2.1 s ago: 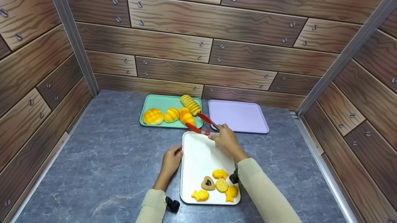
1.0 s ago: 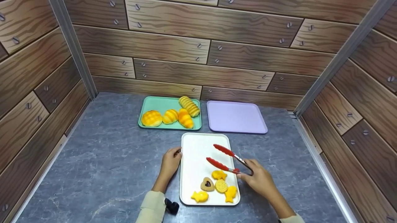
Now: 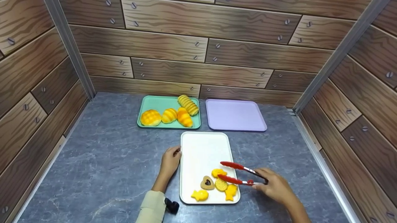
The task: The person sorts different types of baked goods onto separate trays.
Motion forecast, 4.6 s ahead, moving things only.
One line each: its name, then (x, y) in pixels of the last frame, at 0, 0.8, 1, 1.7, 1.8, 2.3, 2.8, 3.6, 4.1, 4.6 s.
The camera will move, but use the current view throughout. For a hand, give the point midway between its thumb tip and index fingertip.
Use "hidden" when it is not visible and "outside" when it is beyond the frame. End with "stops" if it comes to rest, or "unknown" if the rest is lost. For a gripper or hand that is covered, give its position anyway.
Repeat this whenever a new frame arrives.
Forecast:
red-tipped metal tongs: (244, 175) (243, 175) (242, 174) (243, 174) (243, 172) (251, 155) (261, 141) (267, 134) (268, 135) (256, 149)
yellow fish-shaped cookie: (218, 173) (219, 169) (219, 168) (220, 166) (221, 163) (232, 144) (247, 130) (258, 123) stops
right hand: (257, 179) (256, 178) (256, 178) (256, 178) (256, 177) (264, 163) (273, 150) (276, 145) (276, 147) (268, 158)

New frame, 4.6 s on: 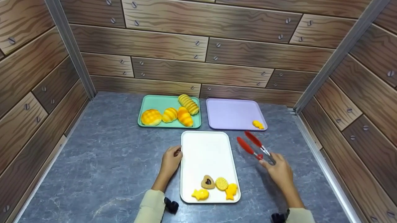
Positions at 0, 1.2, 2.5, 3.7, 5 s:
red-tipped metal tongs: (257, 149) (234, 182) (233, 169) (258, 134) (258, 132)
brown heart-shaped cookie: (208, 182) (208, 182) (211, 163) (246, 123) (246, 123)
right hand: (269, 158) (248, 183) (248, 173) (269, 145) (268, 143)

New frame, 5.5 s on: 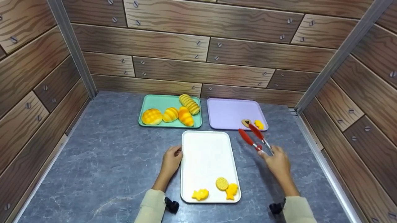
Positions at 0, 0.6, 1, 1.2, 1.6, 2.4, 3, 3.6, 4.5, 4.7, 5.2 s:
red-tipped metal tongs: (257, 140) (255, 152) (249, 164) (246, 171) (245, 181) (243, 184) (238, 175) (239, 173) (248, 148) (248, 143) (249, 134)
round yellow biscuit: (222, 183) (222, 183) (222, 183) (222, 183) (222, 183) (221, 183) (219, 173) (220, 169) (232, 140) (233, 135) (238, 127)
right hand: (268, 151) (267, 159) (262, 169) (259, 174) (258, 182) (256, 185) (250, 177) (252, 177) (260, 156) (260, 151) (260, 142)

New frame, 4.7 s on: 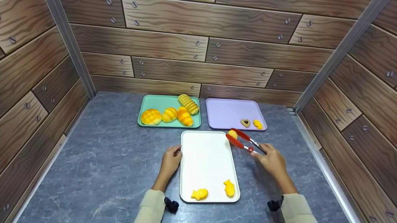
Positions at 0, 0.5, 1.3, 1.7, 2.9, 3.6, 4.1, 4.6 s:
red-tipped metal tongs: (247, 142) (248, 134) (245, 127) (245, 128) (235, 156) (227, 184) stops
round yellow biscuit: (232, 134) (236, 126) (236, 121) stops
right hand: (259, 150) (259, 142) (255, 136) (256, 135) (248, 162) (240, 183) (239, 187) (238, 186)

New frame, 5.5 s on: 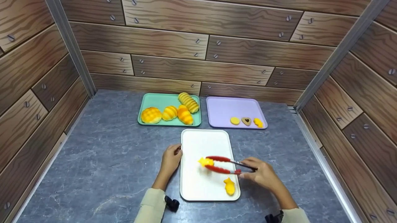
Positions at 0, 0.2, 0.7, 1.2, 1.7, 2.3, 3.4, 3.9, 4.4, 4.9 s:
red-tipped metal tongs: (231, 167) (235, 160) (242, 142) (242, 131) (236, 127) (236, 128) (237, 156) (239, 170) (242, 180) (243, 186)
yellow fish-shaped cookie: (207, 162) (210, 154) (222, 131) (227, 120) (223, 119) stops
right hand: (245, 169) (248, 164) (253, 150) (253, 139) (247, 135) (247, 135) (250, 160) (252, 171) (254, 181) (256, 185)

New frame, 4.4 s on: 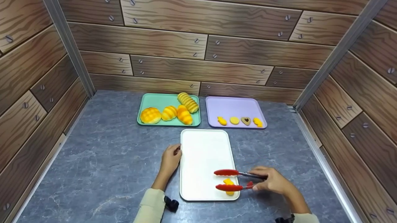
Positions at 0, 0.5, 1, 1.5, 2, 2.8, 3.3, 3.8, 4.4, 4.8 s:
red-tipped metal tongs: (241, 180) (243, 186) (241, 184) (240, 180) (237, 177) (241, 159) (246, 134) (239, 120) (231, 114) (230, 116)
yellow fish-shaped cookie: (230, 186) (230, 186) (230, 186) (227, 180) (226, 176) (229, 157) (236, 131) (233, 117) (228, 112) (226, 114)
right hand: (254, 181) (255, 185) (255, 184) (253, 181) (250, 178) (254, 163) (257, 143) (250, 128) (240, 124) (240, 125)

